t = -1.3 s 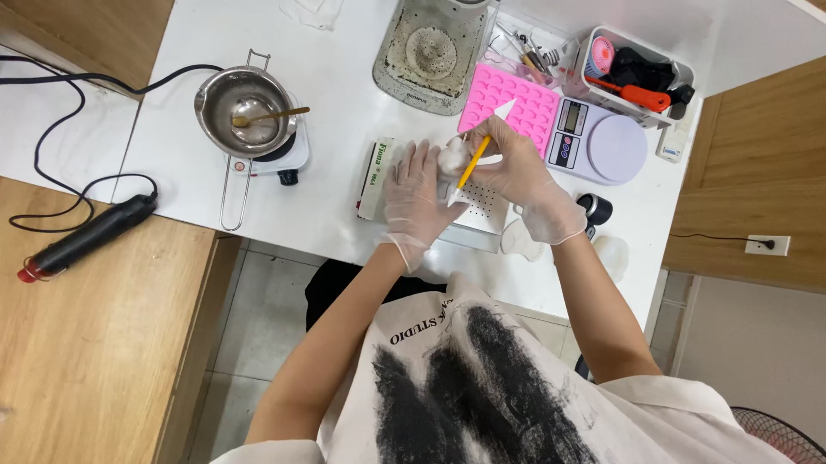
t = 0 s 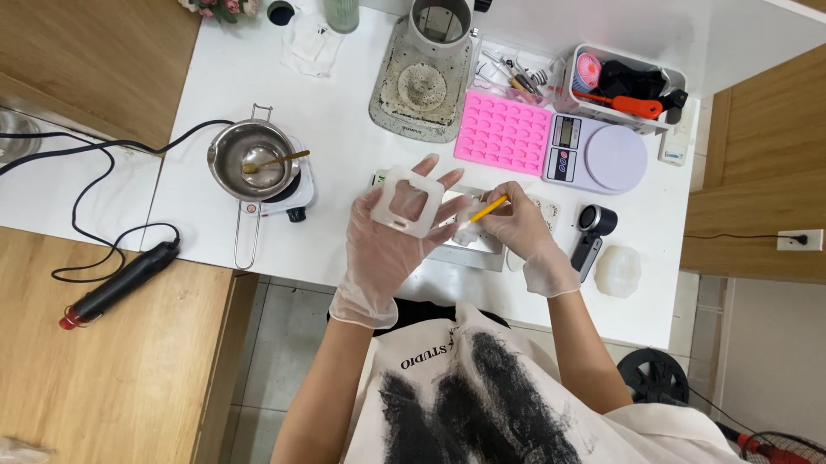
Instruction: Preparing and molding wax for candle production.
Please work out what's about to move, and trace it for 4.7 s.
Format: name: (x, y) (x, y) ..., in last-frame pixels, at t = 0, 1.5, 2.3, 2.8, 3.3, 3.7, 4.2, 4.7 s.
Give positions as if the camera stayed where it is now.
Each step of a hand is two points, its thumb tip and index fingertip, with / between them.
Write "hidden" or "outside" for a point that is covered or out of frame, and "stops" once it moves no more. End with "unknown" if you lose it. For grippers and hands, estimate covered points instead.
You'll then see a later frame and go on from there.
yellow sculpting tool with white tips: (488, 209) (351, 154) (319, 154) (317, 154) (313, 156) (319, 166) (323, 168) (318, 162)
white square wax frame: (408, 201) (273, 181) (253, 165) (256, 163) (256, 161) (260, 165) (260, 167) (221, 161)
translucent white bear mold: (470, 229) (495, 211) stops
long golden stirring spoon: (275, 161) (275, 161) (275, 161) hidden hidden hidden hidden (261, 150)
left hand: (375, 184)/(433, 159) (259, 151)/(279, 159) (252, 139)/(259, 142) (253, 137)/(259, 142) (269, 162)/(286, 168) (269, 167)/(281, 171) (271, 170)/(283, 172) (237, 166)/(250, 170)
right hand: (483, 221)/(491, 201) (298, 149)/(320, 147) (278, 142)/(302, 146) (284, 143)/(303, 145) (280, 149)/(303, 150) (289, 161)/(309, 158) (288, 164)/(310, 162) (299, 153)/(315, 152)

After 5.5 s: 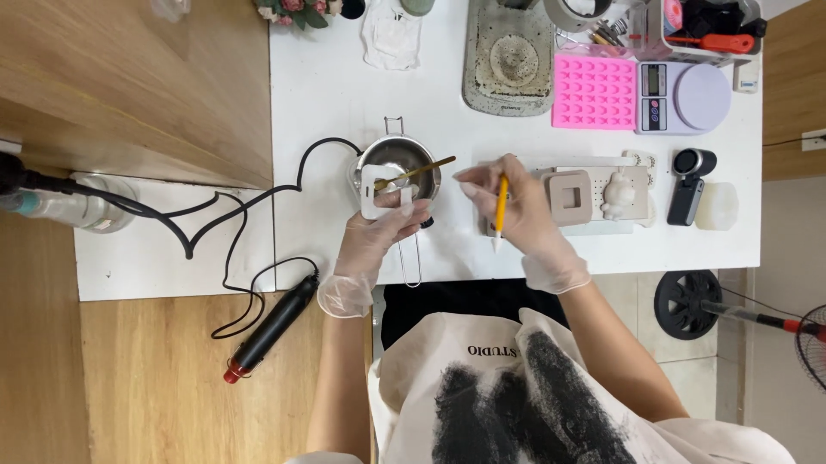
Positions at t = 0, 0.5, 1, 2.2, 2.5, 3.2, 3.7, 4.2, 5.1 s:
yellow sculpting tool with white tips: (501, 202) (526, 203) (463, 209) (468, 205) (464, 199) (442, 194) (440, 190) (447, 175) (483, 184)
white square wax frame: (386, 192) (381, 195) (381, 191) (386, 195) (394, 200) (396, 202) (398, 205) (400, 202) (381, 192)
left hand: (408, 206)/(416, 201) (397, 204)/(400, 189) (391, 202)/(396, 188) (396, 205)/(392, 188) (399, 204)/(399, 185) (377, 183)/(385, 171) (379, 184)/(388, 171) (381, 184)/(392, 170) (380, 184)/(379, 160)
right hand: (471, 186)/(494, 188) (502, 183)/(496, 195) (439, 210)/(436, 204) (443, 202)/(440, 194) (433, 200)/(428, 193) (421, 197)/(416, 188) (416, 193)/(414, 185) (427, 175)/(428, 176) (459, 181)/(463, 179)

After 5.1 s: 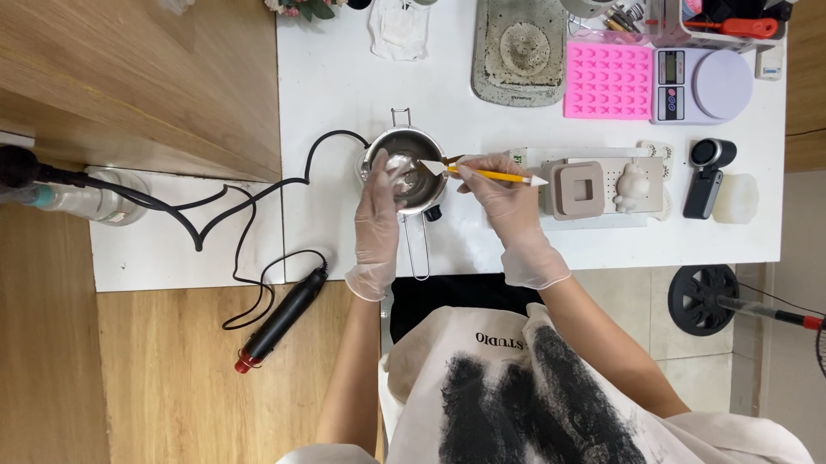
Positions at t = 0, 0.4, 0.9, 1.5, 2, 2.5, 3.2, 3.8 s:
yellow sculpting tool with white tips: (488, 174) (485, 183) (477, 192) (488, 197) (482, 178) (511, 180) (534, 180) (577, 173)
white square wax frame: (385, 183) (378, 192) (410, 239) (415, 226) (413, 220) (410, 224) (399, 186) (472, 173)
left hand: (383, 175)/(383, 151) (341, 180)/(383, 180) (376, 232)/(410, 241) (384, 229)/(411, 225) (381, 219)/(412, 222) (379, 221)/(410, 226) (370, 195)/(394, 174) (469, 177)/(455, 144)
right hand: (463, 171)/(467, 169) (468, 180)/(466, 177) (461, 189)/(457, 188) (471, 191)/(471, 191) (467, 164)/(464, 176) (501, 169)/(488, 172) (512, 171)/(500, 171) (559, 156)/(538, 159)

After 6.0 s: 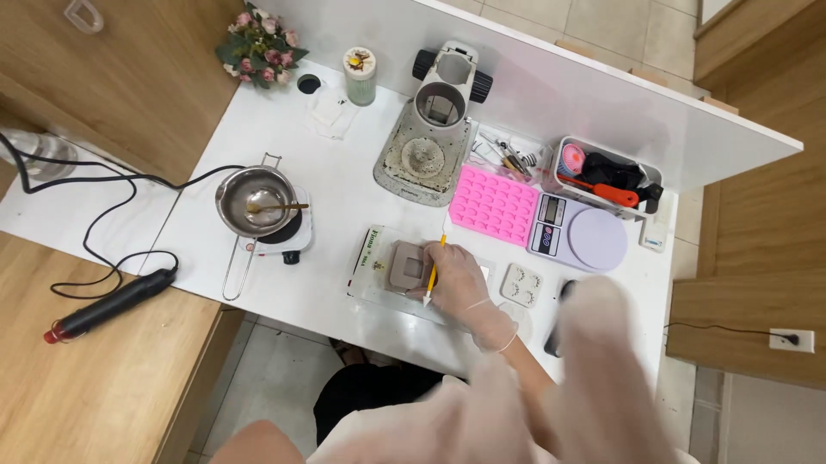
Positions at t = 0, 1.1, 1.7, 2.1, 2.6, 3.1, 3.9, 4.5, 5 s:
yellow sculpting tool with white tips: (436, 264) (462, 287) (476, 282) (507, 267) (469, 239) (455, 247) (463, 253) (467, 247) (470, 241)
white square wax frame: hidden (410, 264) (405, 269) (403, 270) (398, 268) (384, 267) (379, 273) (377, 274) (383, 271)
translucent white bear mold: hidden (446, 281) (460, 279) (486, 270) (445, 241) (433, 247) (441, 251) (445, 248) (448, 243)
left hand: (273, 322)/(293, 202) (418, 281)/(406, 235) (406, 299)/(413, 250) (406, 299)/(415, 247) (408, 294)/(411, 246) (406, 295)/(410, 245) (411, 293)/(413, 247) (416, 294)/(416, 246) (423, 294)/(413, 231)
right hand: (411, 296)/(425, 258) (428, 301)/(456, 269) (441, 296)/(474, 267) (483, 277)/(502, 263) (438, 241)/(465, 235) (438, 249)/(448, 243) (446, 256)/(458, 251) (443, 244)/(454, 246) (446, 241)/(459, 244)

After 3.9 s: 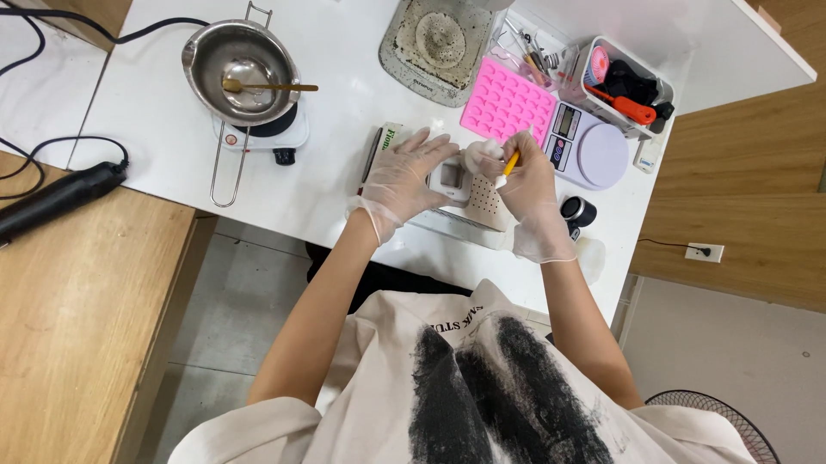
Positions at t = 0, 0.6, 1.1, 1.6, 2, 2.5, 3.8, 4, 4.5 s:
yellow sculpting tool with white tips: (512, 161) (523, 154) (524, 148) (530, 148) (523, 153) (525, 150) (526, 158) (543, 152) (532, 176)
white square wax frame: (450, 177) (449, 177) (460, 174) (482, 178) stops
translucent white bear mold: (484, 157) (483, 156) (493, 153) (522, 152) (523, 159) (526, 160) (526, 167) (535, 156) (530, 191)
left hand: (449, 202)/(455, 149) (457, 203)/(460, 148) (465, 204)/(460, 129) (455, 202)/(458, 137) (460, 196)/(463, 140) (462, 196)/(462, 132) (501, 186)/(506, 129) (498, 194)/(488, 128) (431, 225)/(396, 179)
right hand: (490, 164)/(508, 159) (495, 149)/(504, 152) (496, 146)/(510, 150) (500, 148)/(512, 148) (496, 154)/(508, 148) (495, 152)/(512, 148) (500, 159)/(515, 158) (519, 148)/(535, 152) (513, 175)/(522, 177)

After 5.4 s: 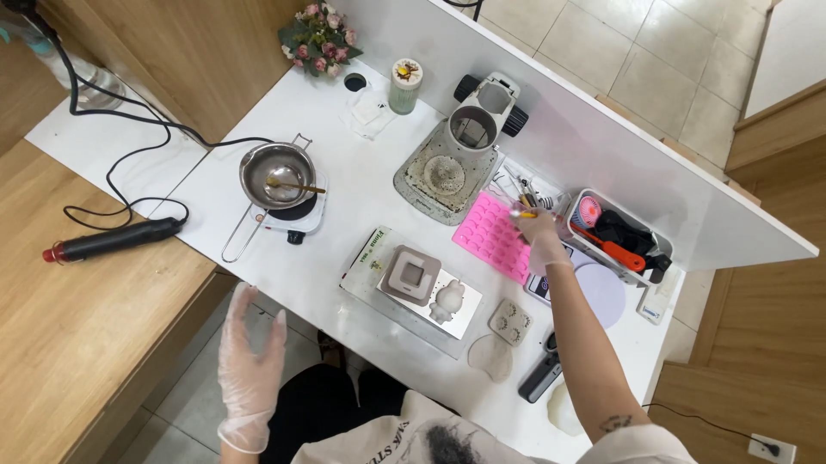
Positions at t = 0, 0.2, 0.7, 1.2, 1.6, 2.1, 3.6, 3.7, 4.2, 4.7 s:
yellow sculpting tool with white tips: (527, 214) (527, 199) (509, 245) (540, 298) stops
long golden stirring spoon: (297, 186) (297, 186) (297, 186) (288, 192) (260, 173) (241, 159) (239, 154) (238, 153) (246, 160) (246, 159)
left hand: (288, 321)/(242, 287) (262, 315)/(221, 285) (243, 270)/(216, 245) (297, 262)/(311, 271) (308, 271)/(319, 282) stops
right hand: (512, 217)/(517, 212) (519, 201)/(521, 207) (517, 235)/(527, 222) (339, 221)/(364, 222) (338, 202)/(335, 201) (326, 204)/(324, 200) (319, 198)/(317, 192) stops

